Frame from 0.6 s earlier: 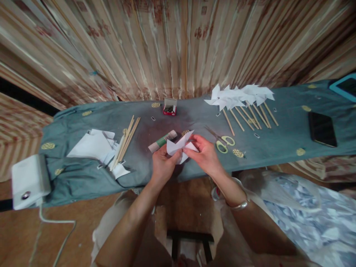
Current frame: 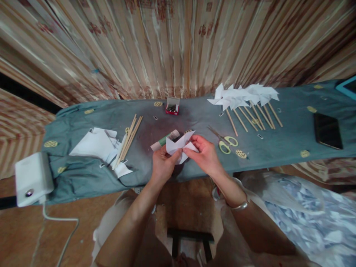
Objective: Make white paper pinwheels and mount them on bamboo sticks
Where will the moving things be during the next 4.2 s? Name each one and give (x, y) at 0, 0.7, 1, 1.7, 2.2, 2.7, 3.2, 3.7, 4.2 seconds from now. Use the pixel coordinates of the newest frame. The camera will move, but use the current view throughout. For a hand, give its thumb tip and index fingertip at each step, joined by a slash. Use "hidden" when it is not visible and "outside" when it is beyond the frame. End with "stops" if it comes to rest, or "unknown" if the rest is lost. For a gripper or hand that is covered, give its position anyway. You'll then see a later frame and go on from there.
white paper pinwheel: (182, 147) (175, 147) (170, 147) (167, 147) (169, 147) (169, 147) (170, 146) (164, 146) (163, 143)
left hand: (184, 149)/(181, 147) (175, 149)/(175, 147) (172, 150)/(171, 148) (170, 149)/(169, 149) (172, 148)/(171, 150) (171, 148)/(171, 148) (172, 148)/(172, 147) (166, 148)/(166, 147) (166, 145)/(164, 143)
right hand: (183, 149)/(184, 142) (185, 121)/(183, 121) (174, 105)/(170, 108) unknown

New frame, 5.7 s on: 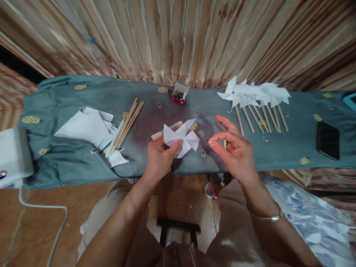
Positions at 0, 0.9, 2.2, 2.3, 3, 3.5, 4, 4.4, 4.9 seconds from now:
white paper pinwheel: (182, 139) (189, 145) (190, 146) (190, 146) (190, 146) (191, 146) (192, 148) (193, 147) (194, 145)
metal thumbtack: (209, 142) (193, 149) (194, 149) (194, 149) (193, 149) (195, 149) (194, 150) (195, 149) (195, 147)
left hand: (186, 140)/(181, 138) (198, 149)/(192, 147) stops
right hand: (208, 142)/(207, 144) (197, 151)/(195, 153) (197, 150)/(196, 152) (197, 150)/(195, 152) (197, 150)/(197, 152) (196, 150)/(198, 147) (196, 149)/(202, 125) stops

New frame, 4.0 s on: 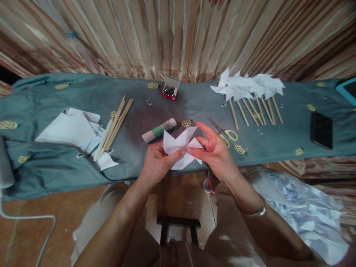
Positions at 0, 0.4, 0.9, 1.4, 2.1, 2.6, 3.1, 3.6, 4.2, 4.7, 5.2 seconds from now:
metal thumbtack: (186, 149) (187, 148) (187, 146) (187, 146) (188, 147) (188, 147) (188, 148) (187, 149) (186, 147) (182, 147) (189, 141)
left hand: (190, 150)/(186, 147) (189, 149)/(184, 147) (190, 147)/(185, 145) (191, 147)/(184, 146) (190, 148)/(184, 148) (190, 147)/(184, 147) (190, 148)/(184, 146) (189, 148)/(182, 146) (189, 148)/(182, 143) (187, 150)/(179, 143) (144, 127)/(149, 128)
right hand: (187, 149)/(194, 122) (187, 147)/(195, 123) (187, 146)/(195, 124) (188, 146)/(195, 126) (188, 146)/(195, 129) (188, 148)/(194, 132) (188, 147)/(191, 134) (186, 148)/(190, 136) (186, 147)/(189, 137) (182, 146)/(186, 138) (190, 140)/(192, 133)

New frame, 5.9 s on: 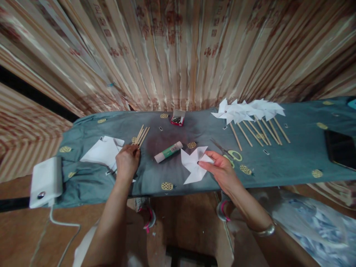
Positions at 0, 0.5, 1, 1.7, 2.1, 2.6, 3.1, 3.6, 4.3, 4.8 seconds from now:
white paper pinwheel: (196, 164) (198, 168) (201, 198) (195, 185) (194, 186) (194, 185) (194, 185) (194, 184) (195, 180) (194, 178)
metal thumbtack: (198, 163) (200, 167) (203, 198) hidden hidden hidden hidden hidden (195, 179) (195, 177)
bamboo stick: (139, 146) (151, 143) (188, 190) (192, 199) (191, 204) (192, 203) (192, 204) (192, 205) (192, 207) (193, 213)
left hand: (138, 150)/(140, 148) (149, 152)/(150, 148) (190, 202)/(188, 202) (190, 209)/(191, 209) (190, 209)/(191, 210) (190, 210)/(192, 209) (190, 211)/(192, 210) (190, 211)/(192, 210) (196, 211)/(196, 212) (197, 216)/(195, 209)
right hand: (198, 163)/(199, 155) (201, 168)/(202, 161) (203, 197)/(203, 195) (202, 185)/(197, 185) (202, 186)/(195, 184) (203, 184)/(196, 182) (201, 185)/(196, 182) (201, 185)/(197, 181) (197, 179)/(196, 176) (194, 178)/(194, 174)

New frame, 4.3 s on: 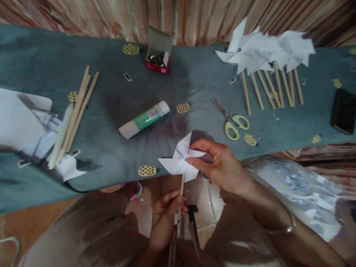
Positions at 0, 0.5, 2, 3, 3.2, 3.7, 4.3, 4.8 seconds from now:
white paper pinwheel: (184, 159) (183, 157) (183, 158) (184, 162) (188, 164) (232, 95) (240, 75) (230, 82)
metal thumbtack: (186, 159) (185, 156) (184, 153) (184, 156) (189, 161) (232, 95) (241, 76) (231, 83)
bamboo stick: (181, 194) (183, 198) (187, 202) (191, 207) (190, 211) (212, 156) (212, 132) (208, 137)
left hand: (186, 197)/(185, 194) (189, 207)/(184, 194) (196, 213)/(188, 196) (202, 219)/(191, 196) (203, 226)/(192, 199) (228, 168)/(211, 154) (224, 141)/(208, 134) (218, 145)/(205, 136)
right hand: (188, 159)/(186, 155) (184, 158)/(184, 151) (179, 161)/(185, 151) (181, 161)/(186, 151) (183, 154)/(188, 148) (278, 93)/(241, 103) (260, 93)/(239, 88) (287, 73)/(265, 78)

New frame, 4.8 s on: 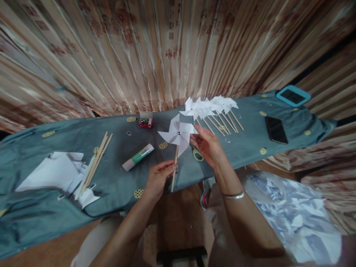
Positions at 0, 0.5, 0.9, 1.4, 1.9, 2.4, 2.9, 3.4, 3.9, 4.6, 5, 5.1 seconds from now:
white paper pinwheel: (179, 133) (177, 130) (177, 129) (177, 128) (179, 129) (178, 129) (180, 130) (178, 130) (177, 129) (174, 128) stops
metal thumbtack: (179, 133) (177, 130) (177, 128) (177, 127) (179, 128) (178, 128) (180, 130) (179, 130) (177, 129) (174, 128) stops
bamboo stick: (176, 162) (174, 157) (174, 155) stops
left hand: (180, 166)/(176, 162) (177, 161)/(174, 158) (177, 159)/(174, 156) (177, 156)/(174, 154) (177, 157)/(174, 155) (176, 157)/(173, 155) (175, 159)/(174, 156) (176, 158)/(174, 156) stops
right hand: (196, 129)/(197, 128) (191, 130)/(193, 132) (185, 136)/(186, 133) (188, 126)/(187, 128) (186, 127)/(185, 128) (180, 137)/(180, 134) (185, 123)/(184, 126) (181, 127)/(185, 129) (179, 128)/(183, 133) (181, 125)/(182, 130) stops

